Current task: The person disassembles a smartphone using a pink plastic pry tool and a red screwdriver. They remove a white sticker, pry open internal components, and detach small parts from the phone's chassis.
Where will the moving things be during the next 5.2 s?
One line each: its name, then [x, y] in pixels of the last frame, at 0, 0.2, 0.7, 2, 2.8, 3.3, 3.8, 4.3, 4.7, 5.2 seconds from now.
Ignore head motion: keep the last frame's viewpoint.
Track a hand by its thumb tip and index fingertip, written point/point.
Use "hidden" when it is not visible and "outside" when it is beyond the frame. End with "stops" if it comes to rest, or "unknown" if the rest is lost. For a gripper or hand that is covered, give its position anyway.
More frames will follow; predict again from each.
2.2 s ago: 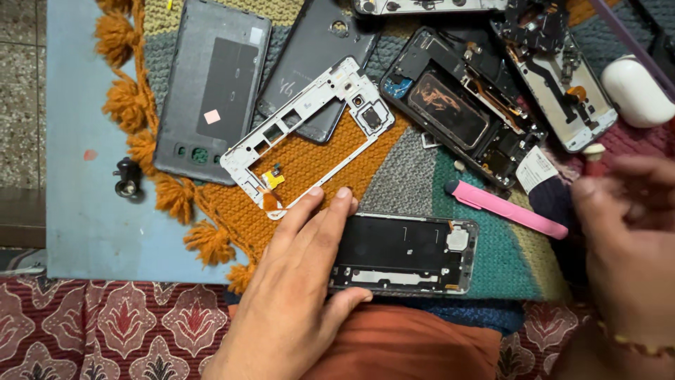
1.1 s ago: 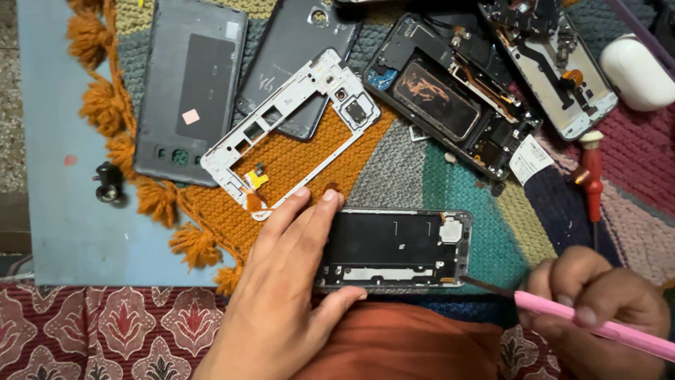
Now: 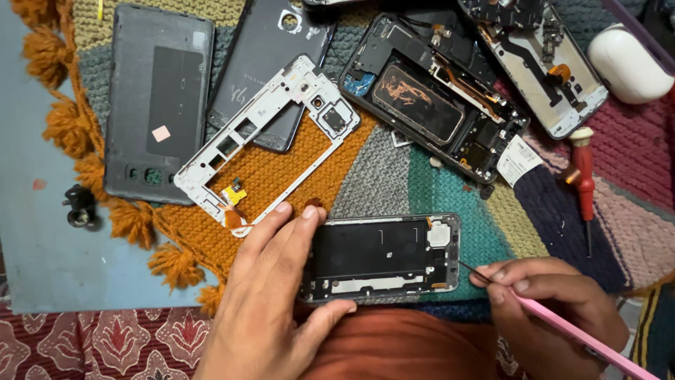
pink utility knife: [567, 328] [566, 331] [562, 329] [596, 295] [600, 270] [604, 256] [603, 244] [593, 290] [612, 264] [619, 256]
opened phone chassis with black panel: [380, 256] [380, 256] [380, 256] [384, 254] [383, 256] [383, 256] [382, 257] [382, 257] [388, 262] [393, 264]
left hand: [346, 304]/[308, 213] [347, 305]/[307, 213] [348, 307]/[308, 214] [358, 311]/[326, 217] [357, 312]/[338, 223] [358, 311]/[339, 223] [359, 310]/[340, 223] [365, 310]/[338, 225] stops
right hand: [494, 308]/[506, 280] [489, 296]/[509, 278] [490, 282]/[520, 280] [499, 250]/[524, 248] [513, 241]/[524, 239] [516, 237]/[524, 237] [523, 231]/[526, 229] [509, 247]/[524, 250] [525, 243]/[535, 244] [541, 245]/[540, 245]

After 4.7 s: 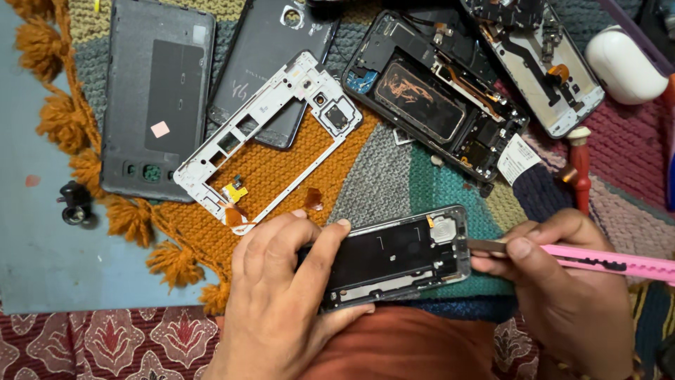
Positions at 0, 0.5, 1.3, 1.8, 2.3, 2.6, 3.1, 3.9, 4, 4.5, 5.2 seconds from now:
pink utility knife: [605, 262] [612, 253] [613, 248] [625, 273] [511, 261] [483, 273] [491, 254] [585, 221] [525, 233] [480, 240] [497, 234]
opened phone chassis with black panel: [388, 260] [393, 262] [395, 262] [390, 255] [384, 248] [382, 247] [382, 246] [383, 245] stops
left hand: [364, 310]/[341, 226] [366, 313]/[342, 226] [367, 311]/[341, 224] [368, 310]/[338, 222] [373, 308]/[339, 217] [373, 306]/[339, 215] [374, 306]/[340, 216] [377, 306]/[341, 214] [381, 305]/[339, 212] [391, 300]/[338, 209] [392, 300]/[341, 212]
right hand: [521, 241]/[530, 242] [536, 243]/[535, 243] [535, 241]/[535, 248] [555, 250]/[555, 248] [478, 244]/[484, 225] [445, 240]/[459, 212] [453, 239]/[460, 218] [514, 236]/[500, 236] [480, 244]/[482, 227] [449, 230]/[462, 203] [447, 221]/[457, 209]

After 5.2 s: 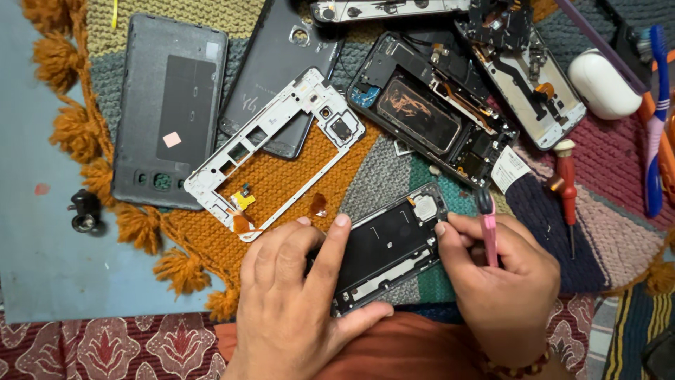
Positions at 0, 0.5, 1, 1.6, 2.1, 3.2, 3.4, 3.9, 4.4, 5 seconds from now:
pink utility knife: [490, 241] [498, 225] [511, 233] [479, 271] [467, 287] [446, 293] [441, 303] [446, 321] [467, 307] [475, 258]
opened phone chassis with black panel: [380, 248] [380, 246] [384, 248] [381, 250] [379, 252] [374, 253] [369, 258] [368, 267] [373, 260] [378, 249]
left hand: [391, 307]/[342, 220] [388, 306]/[341, 216] [390, 308]/[340, 217] [385, 310]/[336, 221] [379, 314]/[332, 226] [372, 313]/[323, 224] [367, 320]/[317, 230] [372, 335]/[315, 246] [372, 324]/[320, 237] [378, 311]/[332, 223]
right hand: [443, 228]/[452, 217] [444, 228]/[449, 224] [455, 240]/[465, 225] [448, 255]/[454, 231] [454, 262]/[448, 236] [443, 265]/[437, 241] [433, 283]/[432, 248] [436, 283]/[435, 253] [442, 264]/[450, 245] [449, 251]/[460, 219]

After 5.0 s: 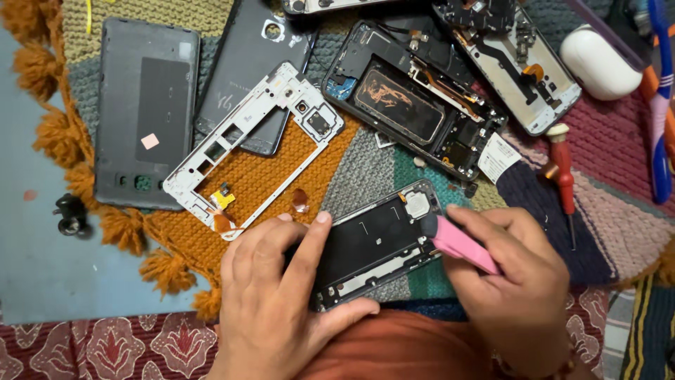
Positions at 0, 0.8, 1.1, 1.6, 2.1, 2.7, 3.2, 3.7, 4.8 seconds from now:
pink utility knife: [475, 251] [467, 237] [474, 235] [592, 256] [578, 287] [584, 272] [574, 292] [569, 299] [475, 225]
right hand: [448, 245]/[457, 211] [443, 235]/[445, 206] [444, 232]/[451, 212] [535, 229]/[527, 223] [491, 232]/[510, 236] [496, 230]/[510, 233] [485, 240]/[505, 244] [483, 246]/[506, 247] [452, 236]/[454, 212]

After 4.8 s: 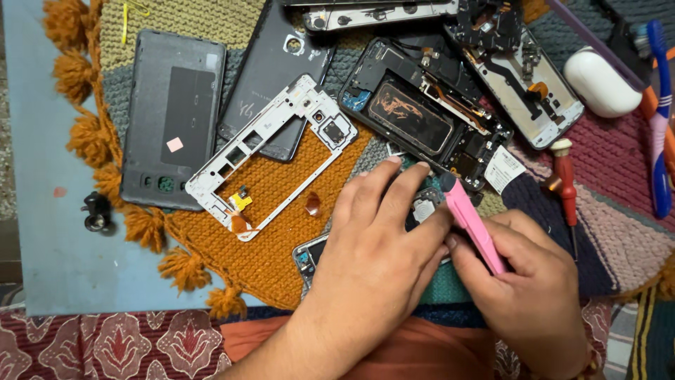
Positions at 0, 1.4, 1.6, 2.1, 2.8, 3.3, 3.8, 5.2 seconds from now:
pink utility knife: [479, 234] [494, 221] [503, 223] [413, 265] [613, 262] [566, 301] [556, 306] [583, 297]
opened phone chassis with black panel: [376, 247] [386, 252] [386, 244] [384, 244] [387, 244] [387, 247] [389, 248] [392, 251]
left hand: [440, 246]/[445, 206] [345, 316]/[301, 239] [349, 315]/[303, 236] [353, 313]/[308, 236] [351, 317]/[303, 236] [351, 319]/[301, 239] [351, 322]/[302, 239] [351, 329]/[310, 244]
right hand: [456, 245]/[459, 221] [457, 232]/[469, 231] [463, 232]/[476, 234] [409, 270]/[406, 241] [542, 236]/[557, 237] [491, 246]/[512, 247] [484, 248]/[509, 250] [497, 244]/[519, 250]

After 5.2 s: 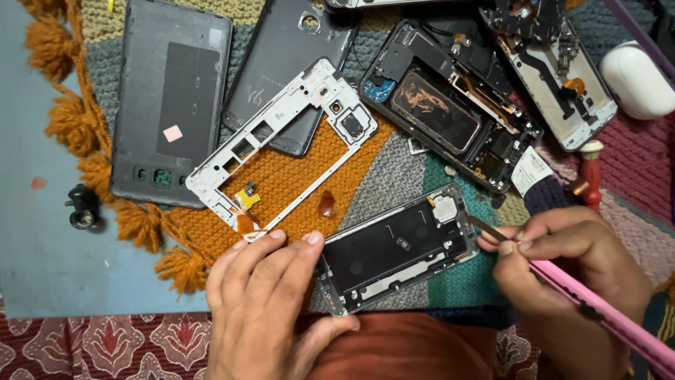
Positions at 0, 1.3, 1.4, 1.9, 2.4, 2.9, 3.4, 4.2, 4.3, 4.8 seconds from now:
pink utility knife: [593, 303] [609, 232] [611, 233] [606, 279] [622, 225] [618, 230] [600, 262] [609, 243] [608, 243] [626, 252]
right hand: [506, 244]/[529, 253] [528, 219]/[541, 221] [529, 221]/[541, 220] [518, 236]/[536, 237] [540, 227]/[551, 219] [539, 225]/[548, 220] [521, 226]/[534, 228] [524, 217]/[535, 223] [522, 220]/[535, 224] [544, 226]/[555, 227]

